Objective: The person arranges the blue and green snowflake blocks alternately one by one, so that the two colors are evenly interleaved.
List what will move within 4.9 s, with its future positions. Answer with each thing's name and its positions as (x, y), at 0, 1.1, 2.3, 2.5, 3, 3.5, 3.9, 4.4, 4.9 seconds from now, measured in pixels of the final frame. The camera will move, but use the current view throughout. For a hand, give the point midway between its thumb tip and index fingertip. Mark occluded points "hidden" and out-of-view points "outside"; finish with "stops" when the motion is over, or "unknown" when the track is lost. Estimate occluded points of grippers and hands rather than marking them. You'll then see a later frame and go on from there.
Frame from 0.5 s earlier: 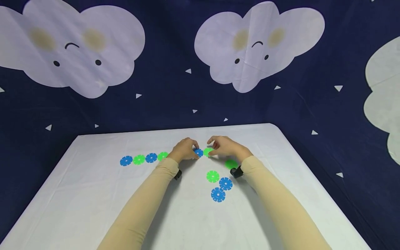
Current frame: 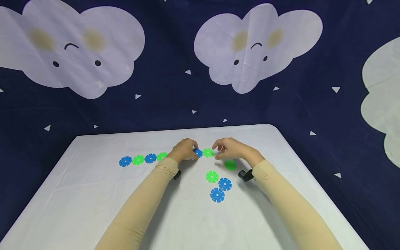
left hand: (199, 155) (208, 152) stops
right hand: (215, 154) (226, 182) (225, 186) stops

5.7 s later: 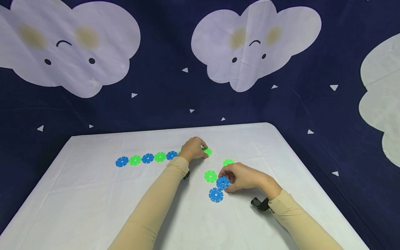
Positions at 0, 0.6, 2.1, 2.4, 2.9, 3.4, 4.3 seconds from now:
blue snowflake block: (223, 183) (224, 173) (223, 150) (221, 149) (219, 149) stops
right hand: (224, 186) (224, 176) (223, 152) (221, 152) (218, 151) stops

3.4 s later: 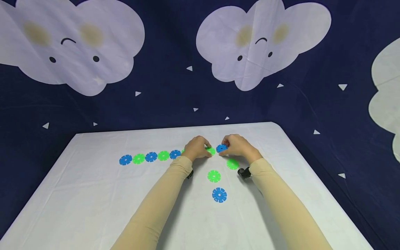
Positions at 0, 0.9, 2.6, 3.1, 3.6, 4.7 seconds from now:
left hand: (212, 152) (212, 152) (212, 152) (212, 152) (217, 150) (220, 149)

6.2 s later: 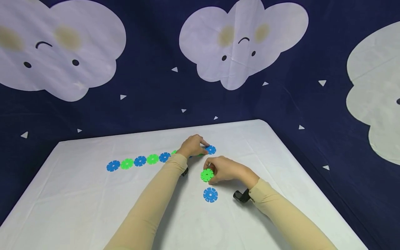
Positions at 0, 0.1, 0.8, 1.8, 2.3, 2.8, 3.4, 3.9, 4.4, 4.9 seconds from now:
green snowflake block: (207, 175) (208, 175) (217, 159) (223, 148) stops
right hand: (208, 178) (209, 178) (217, 161) (223, 149) stops

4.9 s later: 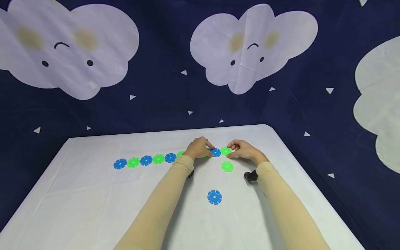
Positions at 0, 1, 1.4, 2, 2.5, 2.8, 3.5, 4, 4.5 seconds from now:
left hand: (214, 152) (215, 152) (215, 152) (215, 152) (215, 152) (216, 150) (225, 150) stops
right hand: (228, 153) (222, 167) (216, 186) (215, 192) (215, 193) (216, 195) (214, 198) stops

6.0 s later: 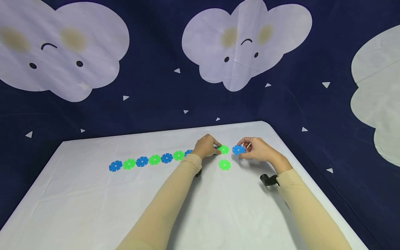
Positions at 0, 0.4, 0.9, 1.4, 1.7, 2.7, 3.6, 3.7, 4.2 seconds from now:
left hand: (222, 150) (222, 150) (222, 149) (222, 149) (222, 150) (222, 150) (228, 148) stops
right hand: (239, 152) (240, 149) (237, 148) (234, 148) (234, 147) (235, 147) (231, 169) (229, 170) (227, 173)

